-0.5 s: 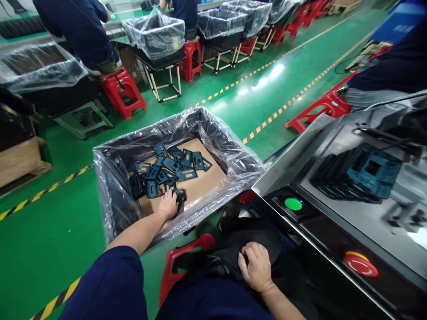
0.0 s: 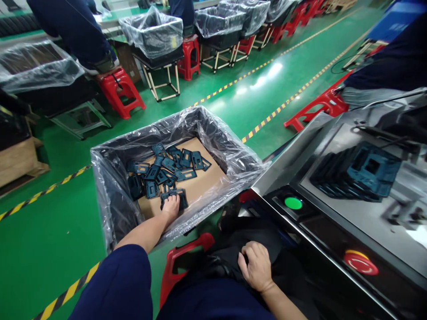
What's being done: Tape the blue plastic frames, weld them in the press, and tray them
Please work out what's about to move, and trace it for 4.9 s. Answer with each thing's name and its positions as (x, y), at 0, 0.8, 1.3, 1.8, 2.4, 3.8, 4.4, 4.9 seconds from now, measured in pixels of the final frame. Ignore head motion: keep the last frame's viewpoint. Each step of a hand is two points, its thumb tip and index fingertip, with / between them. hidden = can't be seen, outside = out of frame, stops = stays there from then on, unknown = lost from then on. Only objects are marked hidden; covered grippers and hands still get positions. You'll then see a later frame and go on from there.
stack of blue plastic frames: (174, 199) (181, 204) (173, 210) (170, 202) (184, 199) hidden (192, 184) (184, 158)
left hand: (179, 207)/(178, 196) (180, 207)/(178, 202) (174, 209)/(173, 206) (173, 201)/(169, 198) (183, 201)/(179, 197) unknown

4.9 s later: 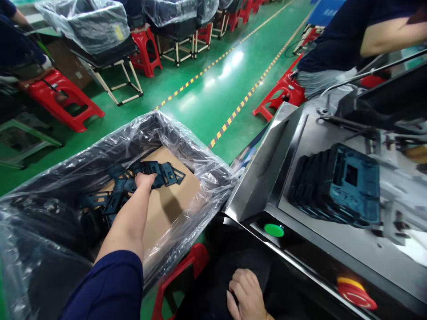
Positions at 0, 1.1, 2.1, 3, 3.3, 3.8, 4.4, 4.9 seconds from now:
stack of blue plastic frames: (151, 174) (151, 180) outside outside outside outside outside outside
left hand: (151, 173)/(142, 174) (157, 178)/(146, 175) outside outside outside outside outside outside
right hand: (232, 289)/(229, 289) (233, 290)/(230, 291) outside outside outside outside outside outside

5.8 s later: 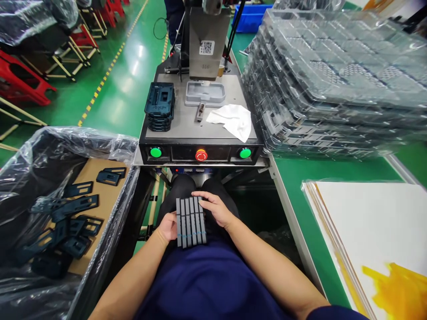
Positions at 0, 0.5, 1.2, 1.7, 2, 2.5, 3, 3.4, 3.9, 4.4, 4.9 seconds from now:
stack of blue plastic frames: (190, 221) (191, 222) (191, 220) (183, 219) (180, 221) (177, 222) (185, 231) (188, 227) (189, 212) (173, 213) (176, 223)
left hand: (181, 223)/(192, 209) (181, 223)/(192, 211) (184, 223)/(191, 212) (179, 229)/(180, 196) (178, 231)/(180, 198) (176, 229)/(181, 200) (182, 232)/(188, 206) (182, 230)/(189, 208) unknown
right hand: (199, 202)/(194, 194) (200, 203)/(195, 195) (196, 204)/(198, 187) (186, 243)/(190, 199) (192, 235)/(187, 203) (191, 233)/(186, 197) (187, 260)/(189, 208) (182, 250)/(191, 205) (196, 221)/(201, 199) (176, 251)/(188, 206) (189, 238)/(191, 206)

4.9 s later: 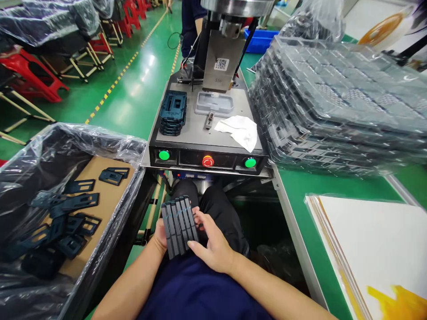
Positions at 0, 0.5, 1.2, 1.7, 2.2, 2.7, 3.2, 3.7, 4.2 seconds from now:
stack of blue plastic frames: (179, 227) (181, 227) (185, 216) (197, 216) (187, 182) (174, 142) (158, 90) (181, 80) (179, 83)
right hand: (192, 243)/(195, 211) (189, 249)/(194, 213) (185, 250)/(201, 198) (209, 244)/(201, 194) unknown

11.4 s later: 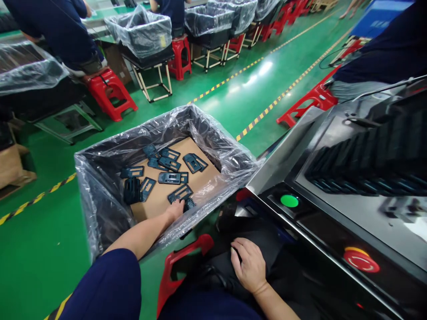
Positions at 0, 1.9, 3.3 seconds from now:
small bunch of blue plastic frames: (187, 204) (175, 198) (189, 200)
left hand: (186, 210)/(184, 204) (168, 191)/(166, 192) (188, 203)/(186, 199)

